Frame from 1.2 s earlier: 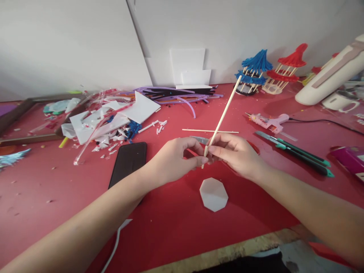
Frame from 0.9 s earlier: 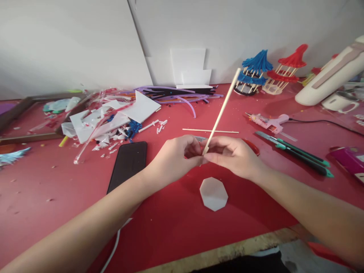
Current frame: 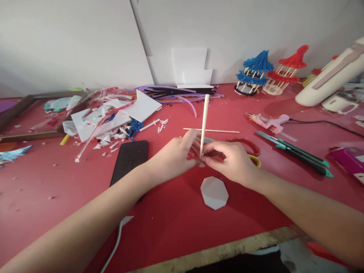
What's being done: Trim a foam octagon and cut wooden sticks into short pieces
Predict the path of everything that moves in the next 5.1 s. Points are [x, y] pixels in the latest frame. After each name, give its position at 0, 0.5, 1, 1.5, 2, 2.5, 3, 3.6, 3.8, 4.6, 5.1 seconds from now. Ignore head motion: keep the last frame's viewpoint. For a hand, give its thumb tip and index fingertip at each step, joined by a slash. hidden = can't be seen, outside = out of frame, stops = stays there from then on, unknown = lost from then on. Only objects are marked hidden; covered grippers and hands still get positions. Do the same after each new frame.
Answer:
long wooden stick: [204, 126] [209, 125] [205, 124] [205, 124] [206, 128] [213, 134] [211, 128] [219, 134] [216, 133] [214, 131] [286, 51]
white foam octagon: [214, 193] [214, 193] [214, 193] [229, 122] [204, 112] stops
red and yellow handled scissors: [236, 144] [236, 144] [236, 144] [236, 144] [236, 144] [223, 147] [262, 157] [240, 157] [238, 156] [235, 156] [258, 113]
left hand: [201, 162]/[205, 143] [204, 159]/[205, 132] [199, 159]/[204, 146] [202, 159]/[201, 157] [201, 160]/[200, 160] [200, 161]/[202, 154] [201, 161]/[199, 150] [200, 162]/[199, 149] [201, 162]/[198, 148] [199, 161]/[198, 148] [193, 157]/[198, 149]
right hand: [204, 158]/[200, 156] [207, 157]/[203, 156] [224, 209]/[214, 182] [228, 132]/[229, 118] [211, 114]/[211, 112] [248, 158]/[242, 151] [260, 164]/[271, 154] [239, 169]/[255, 153] [239, 164]/[251, 152] [235, 162]/[248, 156] [240, 127]/[250, 131]

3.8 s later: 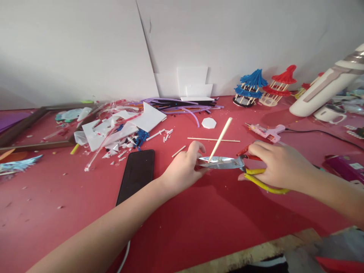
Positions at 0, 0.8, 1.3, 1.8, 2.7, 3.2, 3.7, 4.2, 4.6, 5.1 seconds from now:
long wooden stick: [220, 142] [218, 140] [277, 74] [236, 104] [233, 128] [232, 129] [241, 131] [259, 135] [264, 133] [256, 125]
red and yellow handled scissors: [241, 164] [239, 164] [259, 124] [241, 135] [227, 156] [225, 160] [226, 160] [228, 162] [228, 164] [227, 159]
short wooden stick piece: hidden hidden [204, 159] [196, 158] stops
left hand: [206, 170]/[204, 156] [204, 169]/[203, 157] [198, 165]/[203, 158] [186, 150]/[189, 148] [202, 156]/[204, 170] [199, 160]/[203, 175] [194, 167]/[205, 175] [196, 168]/[210, 177] [199, 168]/[211, 177] [208, 161]/[220, 164]
right hand: [242, 172]/[253, 160] [239, 170]/[251, 164] [242, 137]/[251, 140] [229, 148]/[242, 150] [219, 172]/[227, 161] [218, 172]/[229, 167] [220, 172]/[230, 163] [222, 174]/[227, 160] [221, 175]/[227, 164] [222, 170]/[230, 164]

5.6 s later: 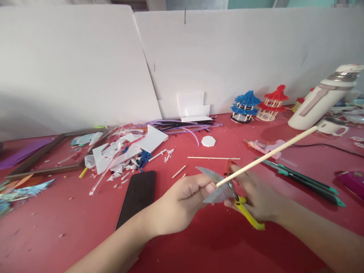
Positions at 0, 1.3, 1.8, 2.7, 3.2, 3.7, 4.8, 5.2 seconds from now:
long wooden stick: [263, 159] [272, 161] [155, 84] [250, 168] [249, 182] [249, 186] [246, 155] [214, 163]
red and yellow handled scissors: [231, 190] [236, 195] [229, 173] [216, 203] stops
left hand: [217, 188]/[227, 210] [224, 193]/[206, 216] [166, 142]/[176, 155] [211, 197]/[203, 193] [210, 198]/[206, 199] [208, 198]/[205, 201] [206, 178]/[214, 177] [211, 184]/[213, 180]
right hand: [226, 197]/[227, 185] [235, 199]/[235, 193] [227, 187]/[237, 182] [226, 186]/[217, 182] [227, 190]/[218, 191] [226, 191]/[218, 194] [229, 165]/[225, 164] [214, 183]/[211, 185]

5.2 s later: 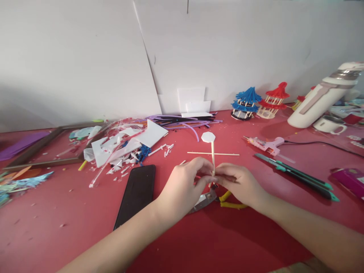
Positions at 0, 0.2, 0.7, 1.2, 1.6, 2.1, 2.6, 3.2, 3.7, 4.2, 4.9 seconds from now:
long wooden stick: [213, 158] [213, 158] [208, 163] [206, 164] [205, 163] [206, 166] [211, 167] [210, 169] [211, 170] [213, 172] [210, 169]
left hand: [210, 178]/[213, 174] [207, 176]/[212, 159] [206, 174]/[207, 175] [206, 175]/[207, 177] [207, 173]/[208, 174] [204, 173]/[208, 176] [205, 176]/[208, 178] [206, 181]/[206, 183] stops
right hand: [213, 177]/[210, 179] [214, 176]/[211, 174] [210, 179]/[206, 181] [209, 184]/[214, 180] [212, 177]/[210, 181] [211, 176]/[208, 178] [209, 180]/[208, 183] [207, 183]/[210, 187] [208, 183]/[210, 189] [210, 183]/[210, 189] [245, 186]/[238, 188]

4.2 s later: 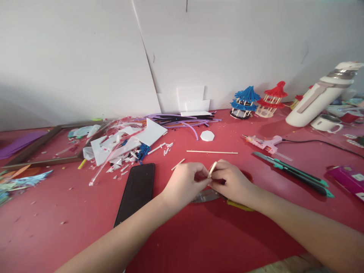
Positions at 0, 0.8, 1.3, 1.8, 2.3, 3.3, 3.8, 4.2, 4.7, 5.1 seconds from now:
long wooden stick: [212, 170] [208, 167] [212, 169] [211, 169] [211, 167] [209, 166] [224, 147] [221, 102] [209, 128] [206, 132]
red and yellow handled scissors: [221, 195] [221, 195] [237, 185] [253, 176] [248, 175] [244, 175] [253, 164] [243, 143] [230, 161] [229, 163]
short wooden stick piece: [209, 177] [208, 175] [209, 177] [209, 176] hidden hidden hidden [203, 182] [198, 183] [198, 183]
left hand: [207, 180]/[207, 183] [208, 180]/[206, 182] [210, 181]/[208, 183] [209, 181]/[208, 183] [207, 181]/[206, 183] [207, 181]/[205, 182] [207, 181]/[207, 182] [199, 184]/[202, 186] [192, 153]/[190, 148] [196, 153]/[198, 153]
right hand: [208, 181]/[209, 187] [243, 183]/[236, 186] unknown

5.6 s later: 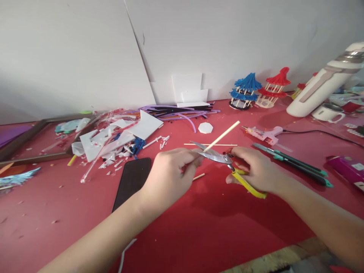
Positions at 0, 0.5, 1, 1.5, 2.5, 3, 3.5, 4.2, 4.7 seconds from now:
long wooden stick: [219, 139] [225, 146] [234, 150] [236, 151] [242, 155] [241, 155] [244, 161] [246, 162] [242, 154]
red and yellow handled scissors: [227, 161] [225, 166] [229, 167] [230, 169] [233, 173] [233, 174] [234, 176] [236, 178] [234, 172]
left hand: [194, 160]/[201, 168] [197, 167]/[205, 173] [199, 169]/[209, 169] [196, 172]/[212, 173] [199, 174]/[219, 177] [197, 176]/[216, 176] [203, 179]/[210, 198] [217, 178]/[214, 206] [205, 174]/[215, 187]
right hand: [225, 177]/[228, 163] [222, 180]/[228, 170] [223, 178]/[233, 170] [224, 180]/[232, 167] [235, 177]/[231, 168] [224, 182]/[231, 167] [226, 182]/[238, 172] [228, 186]/[239, 174] [228, 179]/[240, 171]

